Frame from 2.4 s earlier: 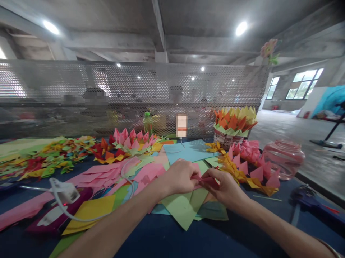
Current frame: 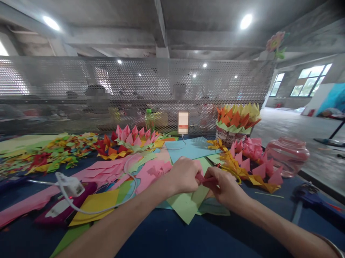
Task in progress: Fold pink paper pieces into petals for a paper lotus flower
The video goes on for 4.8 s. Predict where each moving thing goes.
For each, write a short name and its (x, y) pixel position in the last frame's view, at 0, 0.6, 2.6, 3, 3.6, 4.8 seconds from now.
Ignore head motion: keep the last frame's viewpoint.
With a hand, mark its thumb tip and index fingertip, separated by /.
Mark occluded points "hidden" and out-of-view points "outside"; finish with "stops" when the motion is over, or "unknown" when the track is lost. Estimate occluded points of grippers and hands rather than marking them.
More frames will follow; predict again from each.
chain of folded pink paper petals: (201, 178) (199, 176) (201, 155) (188, 161) stops
small pink paper sheet: hidden hidden (197, 172) (198, 171) (193, 180) (187, 170)
left hand: (197, 181)/(196, 182) (198, 179)/(196, 180) (188, 160)/(189, 158) (191, 176)/(192, 177) (188, 186)/(184, 185) (179, 165)/(176, 168)
right hand: (206, 180)/(208, 184) (205, 180)/(204, 181) (211, 179)/(203, 173) (211, 177)/(204, 172) (209, 181)/(202, 178) (202, 169)/(202, 154)

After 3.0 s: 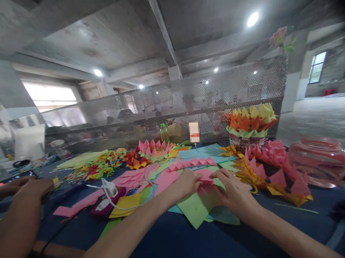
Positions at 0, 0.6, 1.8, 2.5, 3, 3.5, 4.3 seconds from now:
small pink paper sheet: (206, 178) (200, 187) (192, 176) (191, 172) (193, 173) (190, 178) (190, 178)
left hand: (201, 183)/(203, 184) (196, 192)/(194, 192) (185, 172)/(184, 175) (184, 176)/(185, 178) (188, 179)/(188, 166) (188, 177)/(188, 176) (189, 180)/(190, 179)
right hand: (218, 184)/(211, 179) (216, 187)/(210, 185) (206, 176)/(206, 162) (197, 180)/(203, 159) (199, 177)/(195, 174) (195, 183)/(191, 180) (199, 176)/(200, 184)

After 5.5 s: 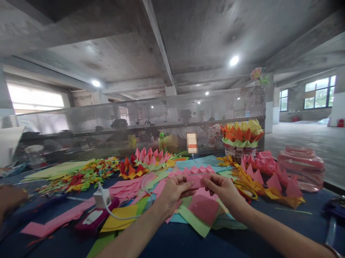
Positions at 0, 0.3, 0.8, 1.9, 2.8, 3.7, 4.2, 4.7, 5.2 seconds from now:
left hand: (196, 182)/(195, 182) (198, 185)/(197, 183) (201, 191)/(201, 189) (198, 186)/(195, 189) (200, 192)/(199, 195) (199, 191)/(192, 196) (192, 181)/(190, 186) (188, 175)/(188, 178) (189, 178)/(188, 180)
right hand: (204, 179)/(204, 187) (204, 179)/(205, 187) (203, 183)/(202, 189) (201, 185)/(200, 194) (199, 187)/(204, 195) (201, 187)/(207, 193) (202, 183)/(204, 188) (199, 189)/(201, 194) (199, 193)/(200, 195)

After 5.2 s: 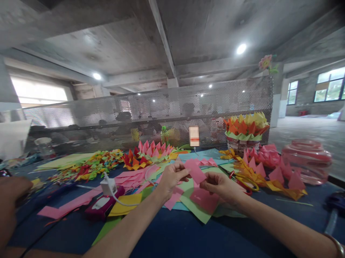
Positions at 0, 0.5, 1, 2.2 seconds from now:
small pink paper sheet: (195, 172) (195, 173) (194, 175) (192, 178)
red-handled scissors: (241, 183) (241, 183) (237, 182) (213, 189)
right hand: (200, 184)/(201, 185) (200, 180)/(202, 188) (241, 178)/(237, 175) (201, 183)/(205, 191)

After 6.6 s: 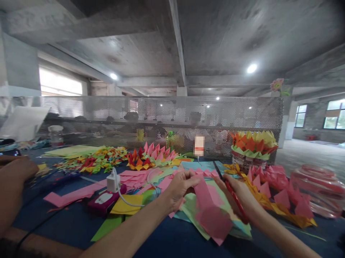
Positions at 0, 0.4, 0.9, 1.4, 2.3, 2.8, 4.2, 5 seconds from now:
small pink paper sheet: (202, 192) (199, 183) (205, 181) (208, 182) (208, 185) (208, 180) (227, 178) (223, 184)
left hand: (202, 179)/(196, 183) (197, 174)/(194, 176) (202, 180)/(199, 181) (197, 171)/(204, 183) (202, 177)/(206, 187) (203, 185)/(207, 177) (205, 197)/(203, 195) unknown

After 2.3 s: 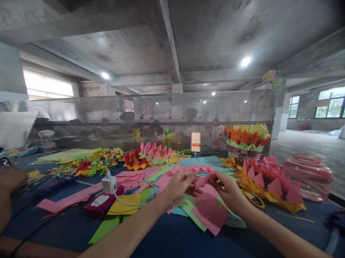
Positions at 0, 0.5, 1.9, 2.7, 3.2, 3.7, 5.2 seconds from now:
small pink paper sheet: (204, 180) (203, 176) (222, 171) (218, 178) (221, 174) (224, 156) (210, 175)
pink paper square: (206, 201) (206, 201) (206, 201) (206, 201) (206, 201) (209, 195) (199, 179)
left hand: (197, 173)/(202, 182) (199, 180)/(202, 172) (202, 191)/(201, 190) unknown
right hand: (211, 179)/(208, 183) (210, 180)/(211, 186) (218, 171)/(217, 170) (215, 175)/(214, 175) (218, 172)/(217, 173) (227, 162)/(227, 162) (207, 187)/(207, 188)

